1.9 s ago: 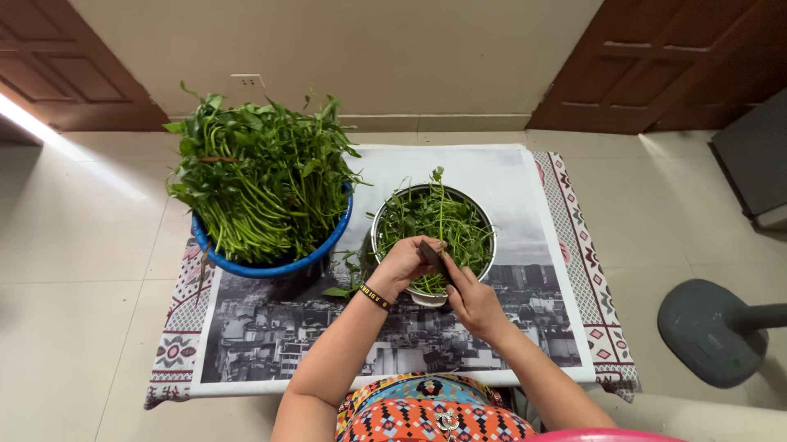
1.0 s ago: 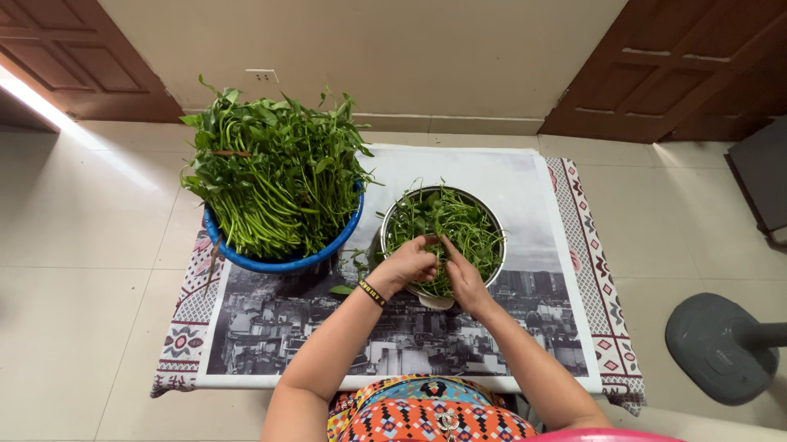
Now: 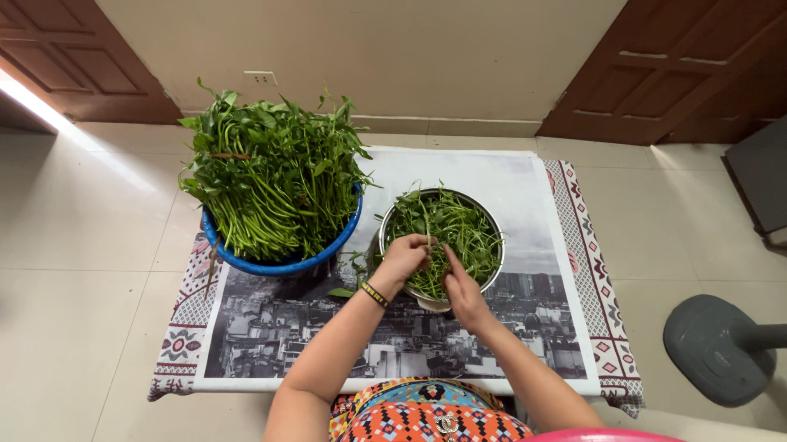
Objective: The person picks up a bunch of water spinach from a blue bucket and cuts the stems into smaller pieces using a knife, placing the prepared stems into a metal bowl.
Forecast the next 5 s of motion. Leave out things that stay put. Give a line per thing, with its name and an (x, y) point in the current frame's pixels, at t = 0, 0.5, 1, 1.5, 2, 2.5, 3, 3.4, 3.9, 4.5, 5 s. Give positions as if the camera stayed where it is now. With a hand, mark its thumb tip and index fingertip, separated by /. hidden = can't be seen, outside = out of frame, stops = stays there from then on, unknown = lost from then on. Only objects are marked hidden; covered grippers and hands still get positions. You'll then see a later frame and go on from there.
dark kitchen knife: (446, 263) (440, 261) (438, 261) (441, 248) (473, 230) (463, 244) (510, 210) (518, 255) (466, 266) (458, 266) (456, 259)
thin water spinach stem: (428, 231) (432, 236) (431, 239) (435, 257) (441, 246) hidden hidden hidden hidden hidden hidden
water spinach stem with pointed leaves: hidden hidden hidden hidden hidden hidden (467, 224) (470, 210) (448, 224) (461, 222) (461, 224)
loose water spinach leaf sprig: (346, 290) (346, 290) (346, 290) (346, 290) (346, 290) (363, 272) (398, 235) hidden hidden hidden hidden
left hand: (427, 248)/(436, 242) (433, 261)/(434, 250) (430, 256)/(431, 251) (435, 274)/(431, 237) (387, 239)/(390, 234) (377, 268)/(372, 265) (414, 256)/(414, 251) (471, 241)/(477, 245) (446, 233)/(447, 239) (456, 238)/(452, 246) (448, 250)/(455, 254)
right hand: (449, 277)/(448, 245) (445, 275)/(443, 246) (443, 276)/(439, 245) (449, 255)/(441, 235) (467, 237)/(475, 215) (465, 251)/(456, 232) (497, 207)/(507, 193) (492, 251)/(497, 247) (471, 288)/(468, 260) (471, 289)/(468, 259) (466, 279)/(465, 249)

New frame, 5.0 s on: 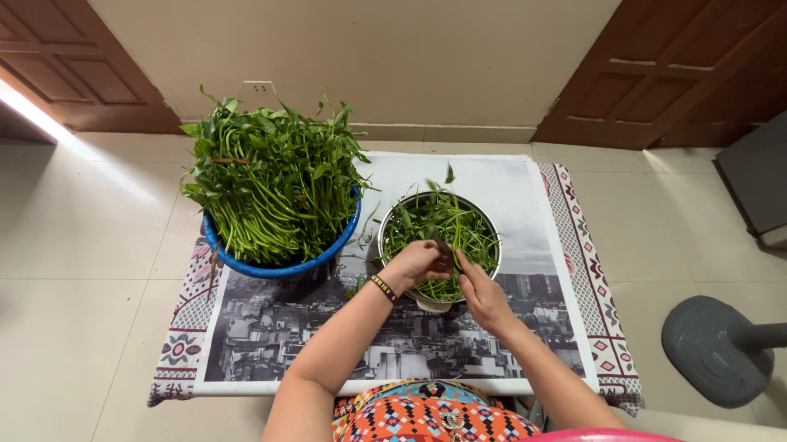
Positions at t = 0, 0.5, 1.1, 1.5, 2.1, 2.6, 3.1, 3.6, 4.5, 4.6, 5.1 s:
dark kitchen knife: (451, 258) (448, 254) (454, 249) (449, 239) (442, 258) (441, 258) (439, 248) (445, 243) (471, 228) (470, 227) (448, 246)
water spinach stem with pointed leaves: (456, 225) (455, 227) (442, 243) (441, 249) (425, 224) (433, 226) (433, 249) (430, 223) hidden hidden hidden
short water spinach stem: hidden hidden hidden hidden hidden hidden hidden hidden (459, 256) (456, 253) (447, 228)
left hand: (444, 250)/(451, 254) (449, 265)/(451, 253) (438, 277)/(437, 244) (433, 282)/(438, 246) (430, 249)/(433, 247) (431, 254)/(435, 249) (431, 275)/(431, 234) (433, 257)/(425, 213) (455, 263)/(455, 265) (452, 259)/(452, 262) (443, 244)/(447, 241)
right hand: (462, 277)/(460, 248) (460, 272)/(457, 241) (455, 255)/(449, 229) (452, 239)/(444, 223) (447, 268)/(442, 243) (445, 270)/(441, 240) (445, 248)/(434, 231) (453, 246)/(443, 249) (457, 239)/(460, 223) (458, 235)/(460, 217) (461, 270)/(457, 236)

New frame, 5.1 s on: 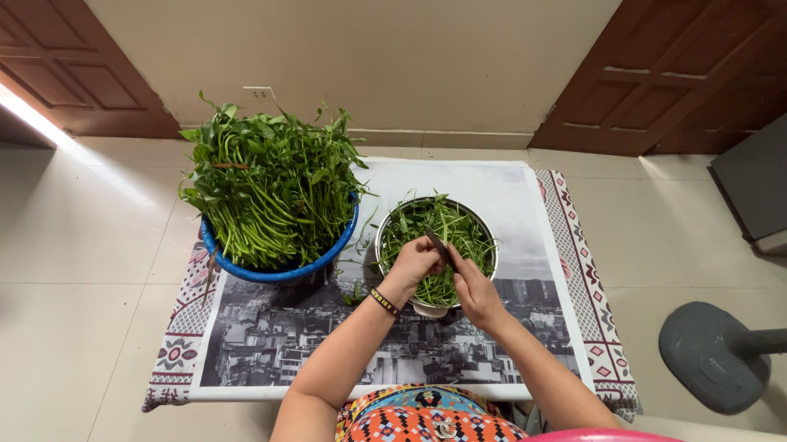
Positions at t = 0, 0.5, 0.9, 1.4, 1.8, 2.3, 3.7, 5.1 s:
dark kitchen knife: (445, 254) (458, 254) (454, 249) (454, 243) (434, 260) (444, 258) (470, 257) (444, 257)
short water spinach stem: (444, 236) (447, 251) (443, 264) (437, 244) (436, 234) (439, 245) hidden hidden
left hand: (440, 252)/(444, 249) (443, 273)/(445, 242) (437, 286)/(443, 247) (435, 270)/(441, 247) (430, 251)/(434, 247) (435, 256)/(438, 247) (380, 217)/(375, 230) (437, 232)/(441, 233)
right hand: (458, 278)/(454, 244) (461, 261)/(453, 241) (454, 249)/(448, 231) (458, 236)/(448, 248) (447, 283)/(442, 250) (448, 270)/(446, 240) (476, 254)/(465, 246) (457, 283)/(453, 247)

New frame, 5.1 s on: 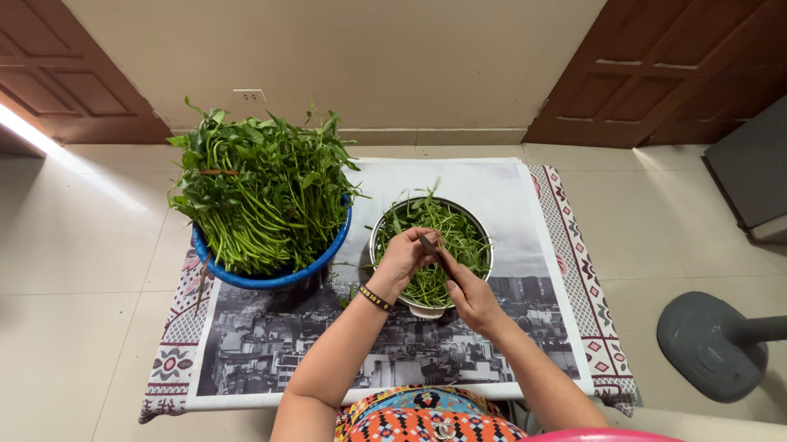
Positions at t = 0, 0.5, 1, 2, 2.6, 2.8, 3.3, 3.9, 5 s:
dark kitchen knife: (438, 258) (439, 258) (441, 255) (454, 256) (458, 253) (465, 258) (463, 265) (451, 266) (238, 208)
slender water spinach sprig: (432, 212) (435, 217) (436, 224) (441, 244) hidden hidden hidden hidden hidden
long thick water spinach stalk: hidden hidden hidden hidden hidden (244, 214) (255, 208) (254, 250) (264, 251)
left hand: (430, 233)/(434, 233) (434, 235)/(439, 236) (437, 251)/(443, 248) (437, 269)/(445, 243) (351, 233)/(347, 231) (260, 221)/(257, 226) (264, 209)/(263, 218) (267, 275)/(271, 277) (282, 280)/(273, 282)
right hand: (452, 284)/(446, 248) (450, 282)/(448, 245) (451, 277)/(449, 241) (456, 267)/(452, 239) (461, 242)/(451, 240) (470, 250)/(462, 232) (467, 260)/(455, 238) (455, 262)/(443, 242) (233, 200)/(229, 190)

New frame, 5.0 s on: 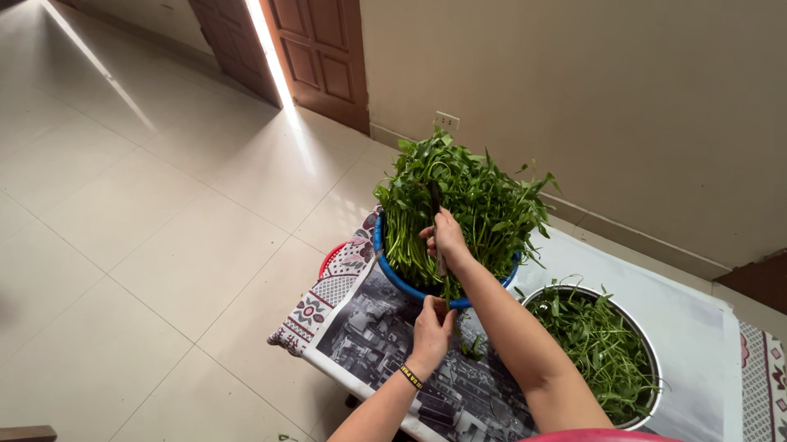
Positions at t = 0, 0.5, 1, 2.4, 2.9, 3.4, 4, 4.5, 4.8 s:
dark kitchen knife: (438, 225) (430, 219) (432, 218) (658, 433) (615, 410) (613, 396) (618, 391) (631, 383) (627, 381)
long thick water spinach stalk: (445, 273) (444, 270) (445, 271) (629, 332) (649, 342) (642, 343) (645, 353) (648, 364) (636, 370)
left hand: (454, 308)/(444, 305) (454, 303)/(444, 299) (455, 302)/(446, 299) (600, 370)/(601, 371) (614, 367)/(616, 372) (600, 378)/(608, 386) (612, 406)/(619, 397) (631, 424)/(638, 383) (625, 413)/(625, 381)
right hand: (440, 216)/(437, 205) (432, 207)/(430, 196) (429, 201)/(434, 193) (660, 422)/(650, 398) outside/(627, 404) (625, 430)/(631, 388) (632, 423)/(634, 382) (643, 410)/(645, 374) (641, 406)/(636, 375)

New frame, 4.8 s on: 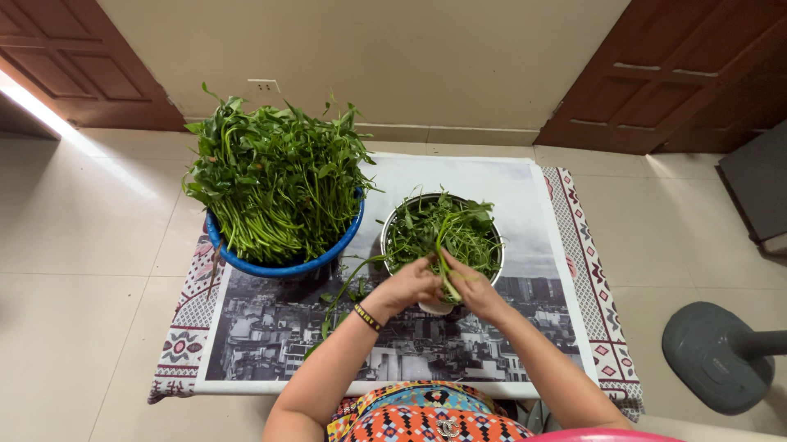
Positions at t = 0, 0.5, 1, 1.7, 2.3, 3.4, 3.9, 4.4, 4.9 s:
dark kitchen knife: (438, 257) (438, 252) (435, 250) (445, 239) (454, 250) (432, 269) (449, 253) (439, 248) (436, 249)
long thick water spinach stalk: (440, 246) (440, 256) (444, 273) (447, 277) (414, 240) (435, 223) (443, 223) (435, 229) (430, 243)
left hand: (440, 282)/(440, 258) (442, 269)/(444, 252) (438, 261)/(440, 253) (445, 263)/(440, 230) (417, 237)/(421, 219) (426, 256)/(434, 253) (442, 260)/(445, 242) (434, 257)/(435, 246) (430, 256)/(430, 241)
right hand: (452, 270)/(443, 249) (450, 270)/(443, 245) (448, 269)/(441, 243) (450, 240)/(442, 232) (460, 241)/(452, 255) (445, 291)/(441, 263) (454, 265)/(452, 234) (447, 267)/(448, 243) (441, 261)/(437, 234)

